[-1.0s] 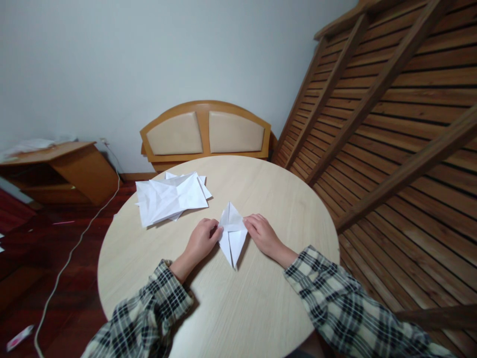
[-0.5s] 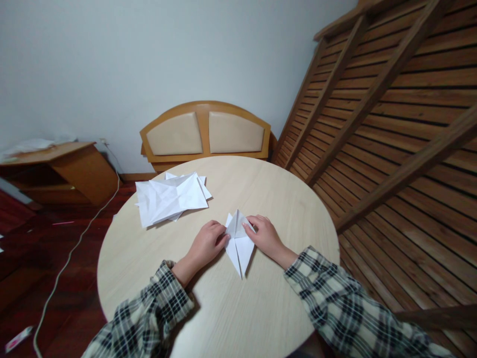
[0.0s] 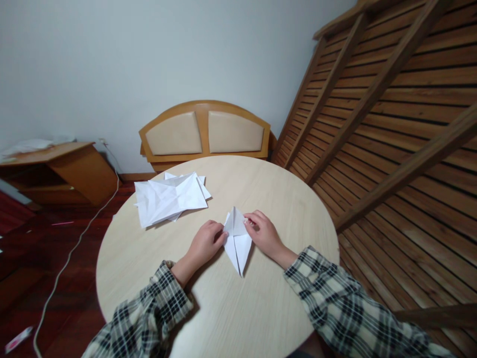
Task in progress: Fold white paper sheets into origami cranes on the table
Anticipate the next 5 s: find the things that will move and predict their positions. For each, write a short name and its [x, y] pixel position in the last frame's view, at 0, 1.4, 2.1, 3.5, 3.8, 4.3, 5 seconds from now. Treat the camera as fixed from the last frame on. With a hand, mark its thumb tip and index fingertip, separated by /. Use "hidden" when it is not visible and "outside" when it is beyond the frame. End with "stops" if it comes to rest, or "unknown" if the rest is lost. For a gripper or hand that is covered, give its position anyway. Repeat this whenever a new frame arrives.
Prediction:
partly folded white paper crane: [237, 239] [231, 238] [234, 241] [236, 240] [237, 239] [234, 227] [232, 227]
left hand: [227, 233]/[221, 241] [223, 230]/[222, 236] [226, 233]/[224, 238] [238, 245]/[240, 240] [243, 259]/[243, 245] [226, 239]/[234, 239] [225, 239]/[235, 230]
right hand: [245, 221]/[241, 220] [239, 231]/[241, 230] [240, 231]/[244, 233] [241, 233]/[239, 232] [247, 230]/[239, 232] [248, 229]/[240, 234] [230, 245]/[228, 225]

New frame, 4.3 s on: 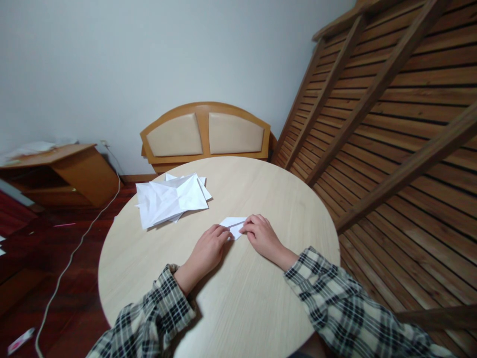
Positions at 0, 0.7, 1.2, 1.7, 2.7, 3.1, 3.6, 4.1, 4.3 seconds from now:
left hand: [226, 240]/[234, 240] [225, 240]/[235, 231] [231, 247]/[232, 228] [230, 245]/[227, 228] [233, 237]/[232, 221] [233, 237]/[231, 220] [235, 238]/[231, 221] [232, 239]/[232, 223] [231, 240]/[232, 225]
right hand: [248, 230]/[240, 234] [230, 246]/[228, 226] [228, 248]/[229, 225] [229, 246]/[229, 225] [229, 249]/[228, 229] [229, 247]/[228, 229] [236, 235]/[243, 219] [251, 230]/[237, 219] [248, 236]/[234, 229]

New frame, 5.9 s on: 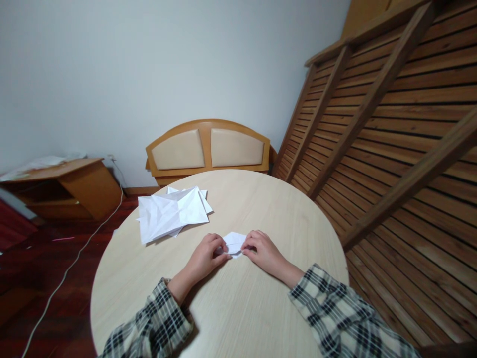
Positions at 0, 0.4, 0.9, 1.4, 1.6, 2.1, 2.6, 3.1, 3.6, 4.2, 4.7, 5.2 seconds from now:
right hand: [243, 249]/[241, 251] [242, 250]/[241, 251] [244, 246]/[242, 249] [245, 246]/[242, 248] [246, 245]/[242, 248] [246, 245]/[241, 247] [247, 245]/[242, 247] [247, 246]/[241, 249] [248, 246]/[241, 248] [247, 246]/[242, 243] [242, 244]/[240, 234] [242, 244]/[239, 238]

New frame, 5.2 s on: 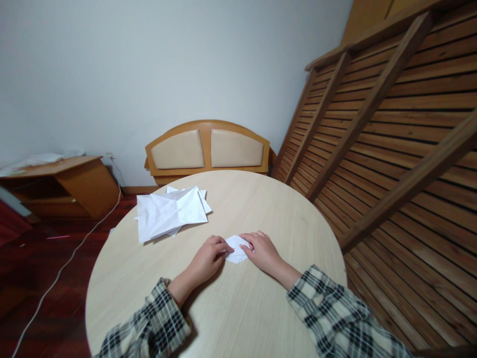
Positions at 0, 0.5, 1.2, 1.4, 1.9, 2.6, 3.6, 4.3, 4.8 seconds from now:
left hand: [222, 254]/[233, 253] [223, 254]/[233, 254] [223, 254]/[233, 253] [223, 255]/[233, 253] [227, 253]/[233, 252] [234, 256]/[231, 244] [233, 259]/[231, 247] [231, 258]/[229, 249] [229, 257]/[228, 236]
right hand: [241, 244]/[238, 239] [243, 245]/[237, 239] [240, 246]/[237, 247] [240, 246]/[237, 248] [240, 245]/[238, 247] [239, 248]/[239, 246] [238, 250]/[237, 246] [238, 250]/[237, 248] [239, 248]/[235, 240]

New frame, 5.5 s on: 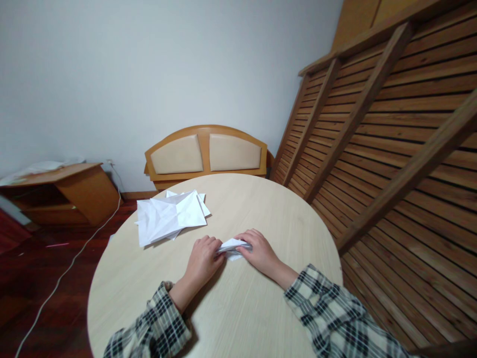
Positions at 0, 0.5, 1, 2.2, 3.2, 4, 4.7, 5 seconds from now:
left hand: [221, 253]/[220, 255] [215, 246]/[221, 244] [220, 251]/[226, 252] [229, 263]/[231, 260] [229, 256]/[229, 260] [223, 256]/[230, 254] [226, 253]/[230, 242] [226, 254]/[231, 241]
right hand: [239, 246]/[234, 242] [245, 249]/[239, 252] [244, 256]/[234, 257] [236, 264]/[231, 261] [235, 255]/[238, 260] [239, 253]/[237, 256] [240, 252]/[232, 252] [239, 253]/[231, 252]

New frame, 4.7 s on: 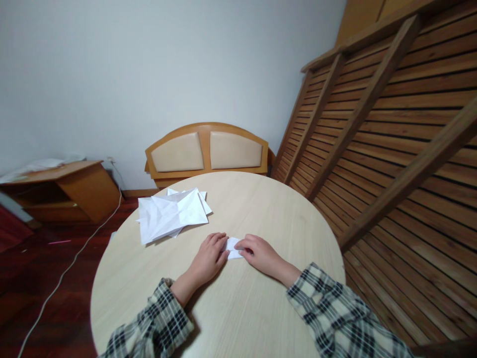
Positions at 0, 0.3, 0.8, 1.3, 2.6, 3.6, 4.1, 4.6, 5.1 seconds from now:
left hand: [227, 251]/[231, 240] [227, 252]/[233, 239] [227, 252]/[236, 249] [227, 254]/[237, 251] [227, 252]/[227, 252] [227, 254]/[228, 253] [226, 255]/[229, 253] [225, 256]/[229, 255] [225, 256]/[231, 258]

